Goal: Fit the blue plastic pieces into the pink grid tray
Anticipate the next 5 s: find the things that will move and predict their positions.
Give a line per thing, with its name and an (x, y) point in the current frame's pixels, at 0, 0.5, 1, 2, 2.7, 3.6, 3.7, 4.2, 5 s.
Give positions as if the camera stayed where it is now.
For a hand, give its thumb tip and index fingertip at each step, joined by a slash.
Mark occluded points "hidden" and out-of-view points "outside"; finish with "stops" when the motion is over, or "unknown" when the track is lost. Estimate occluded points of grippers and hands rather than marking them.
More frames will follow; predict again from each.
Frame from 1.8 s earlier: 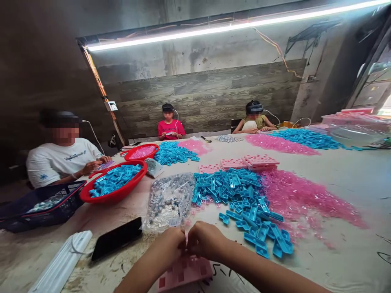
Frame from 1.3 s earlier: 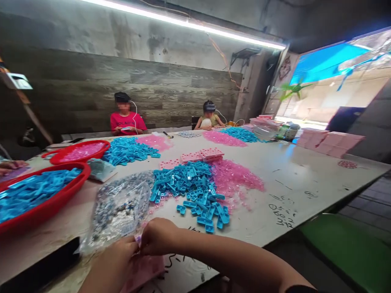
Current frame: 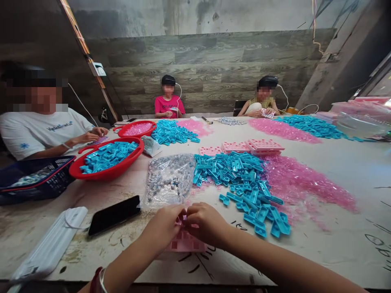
left hand: (181, 224)/(184, 223) (181, 225)/(182, 223) (181, 225)/(184, 222) (183, 229)/(188, 224) (179, 228)/(189, 219) (181, 226)/(186, 221) (182, 226)/(185, 221) (179, 224)/(182, 224) (183, 248)/(188, 219)
right hand: (185, 228)/(186, 230) (182, 228)/(186, 231) (186, 225)/(191, 234) (185, 230)/(185, 232) (186, 229)/(186, 230) (185, 228)/(186, 231) (184, 229)/(184, 230) (184, 228)/(186, 234) (191, 238)/(189, 217)

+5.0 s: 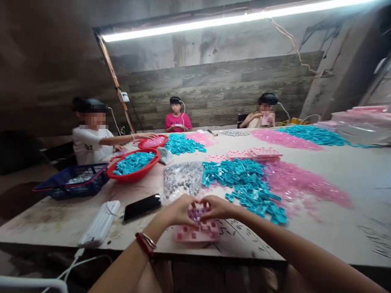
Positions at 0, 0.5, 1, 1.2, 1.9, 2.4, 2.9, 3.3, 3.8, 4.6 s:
pink grid tray: (197, 225) (206, 228) (204, 228) (204, 231) (206, 232) (202, 228) (198, 225) (198, 222) (198, 222) (201, 226)
left hand: (196, 226)/(200, 206) (208, 230)/(208, 204) (209, 238)/(203, 210) (210, 239)/(205, 209) (209, 240)/(204, 212) (207, 239)/(205, 220) (199, 226)/(202, 204) (186, 191)/(190, 188) (187, 191)/(189, 193) (205, 216)/(210, 214)
right hand: (202, 221)/(200, 207) (209, 231)/(208, 217) (207, 232)/(206, 218) (209, 231)/(208, 219) (205, 232)/(207, 221) (200, 236)/(207, 230) (205, 192)/(201, 195) (208, 200)/(203, 199) (212, 206)/(207, 203) (219, 223)/(215, 222)

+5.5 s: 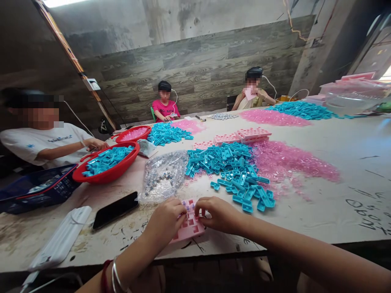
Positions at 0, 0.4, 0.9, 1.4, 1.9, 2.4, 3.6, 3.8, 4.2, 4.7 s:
pink grid tray: (185, 222) (184, 223) (184, 223) (180, 227) (181, 227) (180, 227) (179, 230) (178, 230) (180, 226) (181, 227)
left hand: (185, 214)/(187, 218) (186, 213)/(187, 220) (186, 214)/(188, 217) (182, 216)/(182, 213) (184, 216)/(183, 216) (185, 215)/(184, 218) (184, 220)/(183, 217) (186, 241)/(187, 205) (185, 247)/(189, 210) (187, 245)/(186, 210)
right hand: (202, 219)/(196, 219) (203, 220)/(197, 219) (202, 219)/(196, 219) (192, 216)/(186, 213) (188, 218)/(185, 220) (186, 217)/(185, 220) (188, 217)/(187, 222) (188, 216)/(185, 219) (188, 217)/(184, 218) (187, 213)/(186, 215)

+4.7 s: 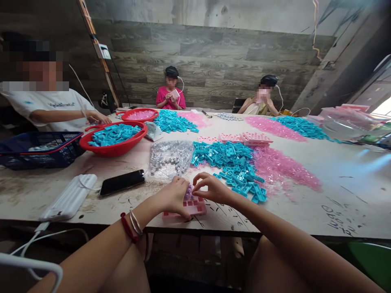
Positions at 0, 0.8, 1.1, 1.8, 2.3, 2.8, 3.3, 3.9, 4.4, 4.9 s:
pink grid tray: (186, 204) (197, 205) (192, 206) (193, 209) (192, 210) (190, 211) (187, 214) (188, 221) (188, 223) (190, 200)
left hand: (190, 219)/(191, 192) (196, 222)/(203, 188) (201, 205)/(201, 187) (202, 208)/(200, 190) (204, 217)/(201, 192) (202, 216)/(195, 195) (199, 217)/(195, 197) (198, 232)/(194, 203) (199, 236)/(195, 203) (181, 173)/(180, 175)
right hand: (194, 194)/(193, 195) (199, 199)/(201, 194) (198, 200)/(198, 194) (199, 206)/(194, 197) (199, 208)/(191, 198) (196, 209)/(195, 201) (195, 213)/(194, 204) (194, 228)/(186, 208) (193, 233)/(185, 203) (198, 200)/(198, 186)

